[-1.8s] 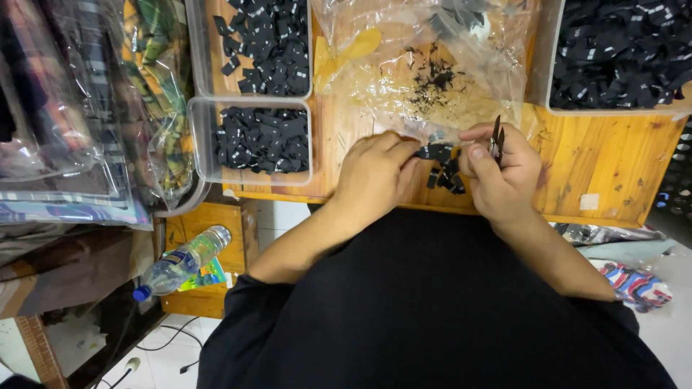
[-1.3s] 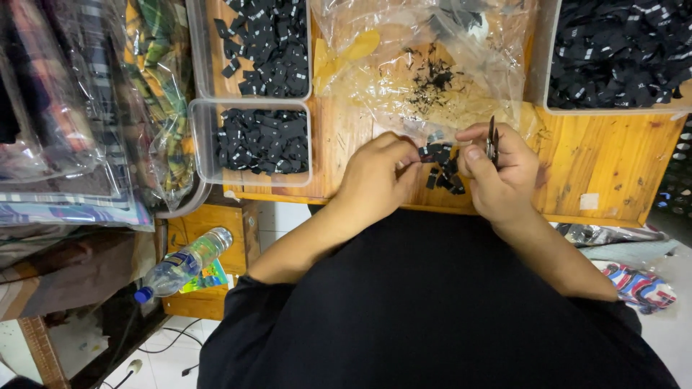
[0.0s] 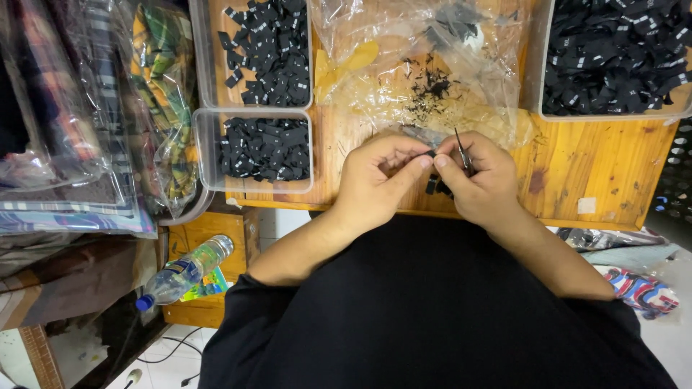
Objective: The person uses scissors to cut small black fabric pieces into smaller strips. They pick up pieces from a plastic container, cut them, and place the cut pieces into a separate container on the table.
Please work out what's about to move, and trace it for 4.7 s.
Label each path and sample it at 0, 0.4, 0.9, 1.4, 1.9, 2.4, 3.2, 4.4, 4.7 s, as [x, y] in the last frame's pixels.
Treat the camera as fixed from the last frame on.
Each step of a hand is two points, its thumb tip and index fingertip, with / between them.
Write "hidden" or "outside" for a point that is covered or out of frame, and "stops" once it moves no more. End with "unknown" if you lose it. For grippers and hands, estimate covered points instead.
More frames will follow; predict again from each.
small black thread snips: [465, 157] [450, 156] [435, 158] [433, 158] [432, 157] [433, 157] [431, 159] [430, 155] [433, 152]
small black fabric label: [429, 155] [419, 150] [421, 153] [421, 153] [420, 152] [418, 153] [421, 155] [416, 152] [410, 145]
left hand: [427, 158]/[428, 146] [410, 147]/[414, 137] [411, 151]/[415, 141] [413, 153]/[415, 146] [413, 154]/[414, 147] [409, 152]/[411, 147] [417, 157]/[415, 153] [408, 150]/[409, 139] [407, 150]/[410, 129]
right hand: [438, 155]/[437, 153] [439, 162]/[426, 160] [434, 162]/[427, 171] [433, 160]/[429, 172] [434, 160]/[429, 175] [437, 160]/[430, 175] [434, 160]/[431, 176] [432, 158]/[428, 174] [438, 152]/[430, 169]

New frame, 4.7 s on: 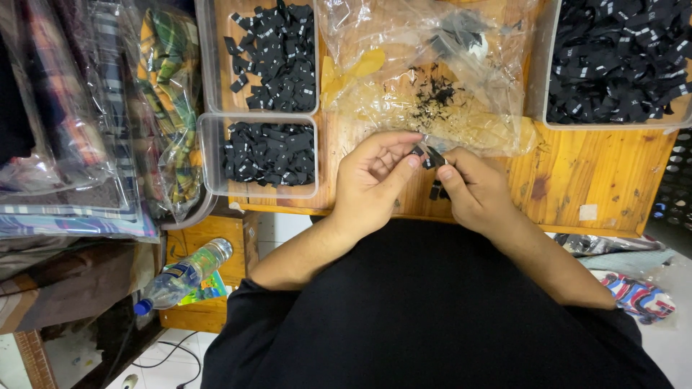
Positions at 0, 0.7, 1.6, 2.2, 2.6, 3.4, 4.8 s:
left hand: [414, 157]/[418, 136] [407, 157]/[414, 142] [407, 152]/[409, 142] [407, 154]/[398, 146] [407, 157]/[392, 150] [409, 159]/[393, 153] [412, 158]/[414, 149]
right hand: [445, 159]/[436, 175] [446, 161]/[434, 174] [446, 160]/[434, 176] [436, 165]/[430, 180] stops

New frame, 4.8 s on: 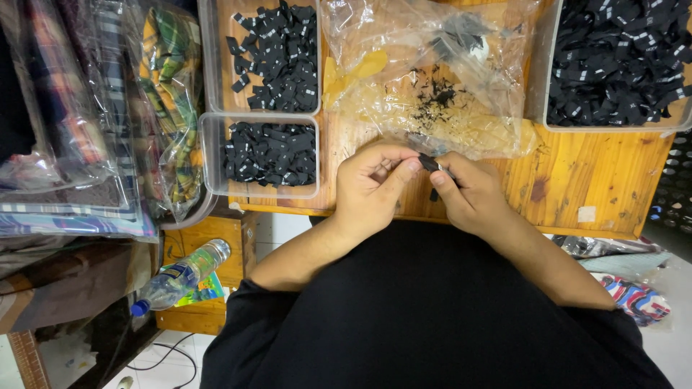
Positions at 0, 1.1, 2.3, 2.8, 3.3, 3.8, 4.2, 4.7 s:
small black thread snips: [431, 165] [432, 165] [455, 146] [457, 147] [456, 147] [452, 155] [459, 166] [471, 167]
small black fabric label: [423, 160] [423, 160] [420, 153] [422, 179] [350, 138] [352, 140] [416, 18] hidden
left hand: [413, 159]/[415, 149] [420, 161]/[421, 154] [412, 154]/[421, 141] [419, 181]/[426, 179] [333, 145]/[343, 126] [349, 144]/[349, 127] [394, 22]/outside outside
right hand: [434, 166]/[431, 180] [434, 166]/[431, 181] [462, 151]/[447, 169] [465, 154]/[444, 168] [463, 155]/[441, 168] [451, 163]/[439, 169] [451, 174]/[444, 177] [468, 178]/[460, 187]

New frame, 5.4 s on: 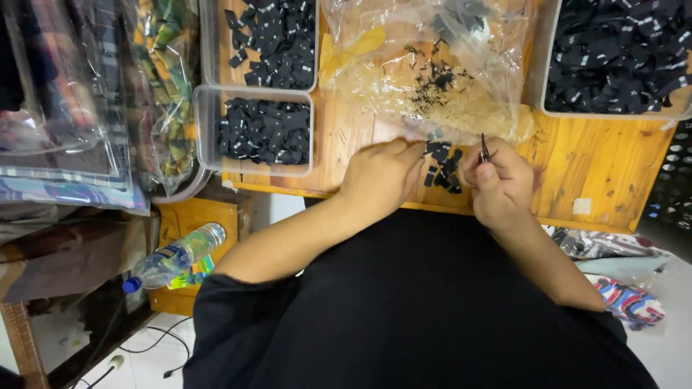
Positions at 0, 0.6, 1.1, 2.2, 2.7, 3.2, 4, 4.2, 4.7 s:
small black thread snips: [484, 151] [483, 148] [454, 147] [456, 144] [462, 138] [441, 132] [434, 134] [435, 132] [440, 126]
small black fabric label: [428, 148] [427, 155] [425, 155] [418, 149] [421, 136] [421, 122] stops
left hand: [423, 162]/[425, 151] [421, 157]/[421, 156] [410, 155]/[417, 156] [404, 147]/[412, 148] [430, 141]/[430, 124] [417, 127]/[421, 120] stops
right hand: [483, 159]/[462, 165] [479, 156]/[460, 162] [432, 155]/[429, 133] [429, 152]/[430, 143] [436, 137]/[435, 134] [453, 140]/[429, 153] [438, 140]/[429, 155] [440, 139]/[431, 154] [451, 130]/[435, 154]

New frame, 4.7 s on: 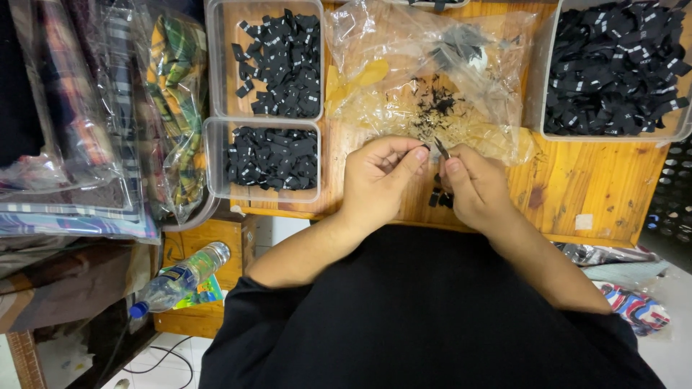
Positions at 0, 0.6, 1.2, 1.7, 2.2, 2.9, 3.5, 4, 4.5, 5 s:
small black thread snips: [443, 150] [435, 157] [448, 146] [449, 147] [448, 149] [437, 158] [436, 159] [435, 163] [434, 164] [433, 157]
left hand: [421, 150]/[424, 145] [420, 152]/[422, 145] [420, 143]/[424, 134] [419, 150]/[426, 134] [422, 150]/[423, 139] [424, 156]/[411, 125] [426, 155]/[411, 130] [423, 158]/[409, 136] stops
right hand: [454, 155]/[439, 177] [445, 162]/[435, 179] [460, 151]/[442, 172] [457, 153]/[438, 172] [458, 155]/[440, 173] [444, 164]/[433, 179] [442, 163]/[432, 180] [440, 168]/[430, 182] [441, 169]/[431, 184] [441, 162]/[432, 181]

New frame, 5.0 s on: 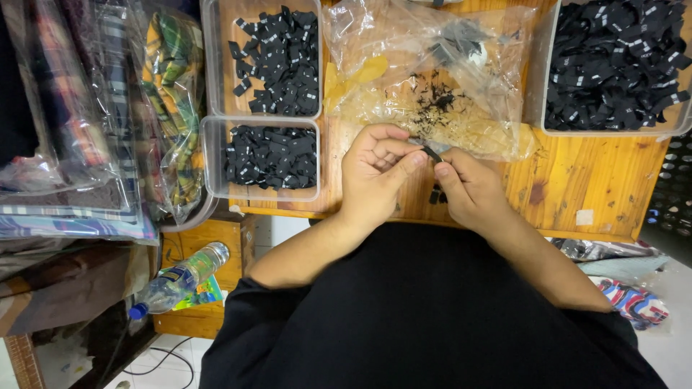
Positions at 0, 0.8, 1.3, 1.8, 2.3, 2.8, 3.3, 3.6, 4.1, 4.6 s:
small black thread snips: [434, 155] [433, 154] [444, 145] [464, 150] [458, 152] [535, 23] [377, 46] [308, 79] [342, 124] [430, 169]
small black fabric label: [425, 149] [425, 151] [425, 150] [427, 151] [420, 154] [474, 36] [354, 62] [343, 87] [325, 126] [406, 152]
left hand: [422, 155]/[404, 133] [425, 157]/[407, 131] [421, 153]/[409, 130] [417, 157]/[413, 135] [413, 160]/[405, 138] [398, 179]/[400, 166] [395, 178]/[398, 178] [385, 180]/[390, 179] stops
right hand: [442, 159]/[433, 178] [442, 159]/[431, 176] [453, 150]/[434, 169] [441, 151]/[443, 138] [431, 153]/[432, 150] [497, 29]/[497, 41] [365, 61]/[365, 55] [319, 95]/[309, 81] [333, 123]/[316, 101] [406, 159]/[404, 145]

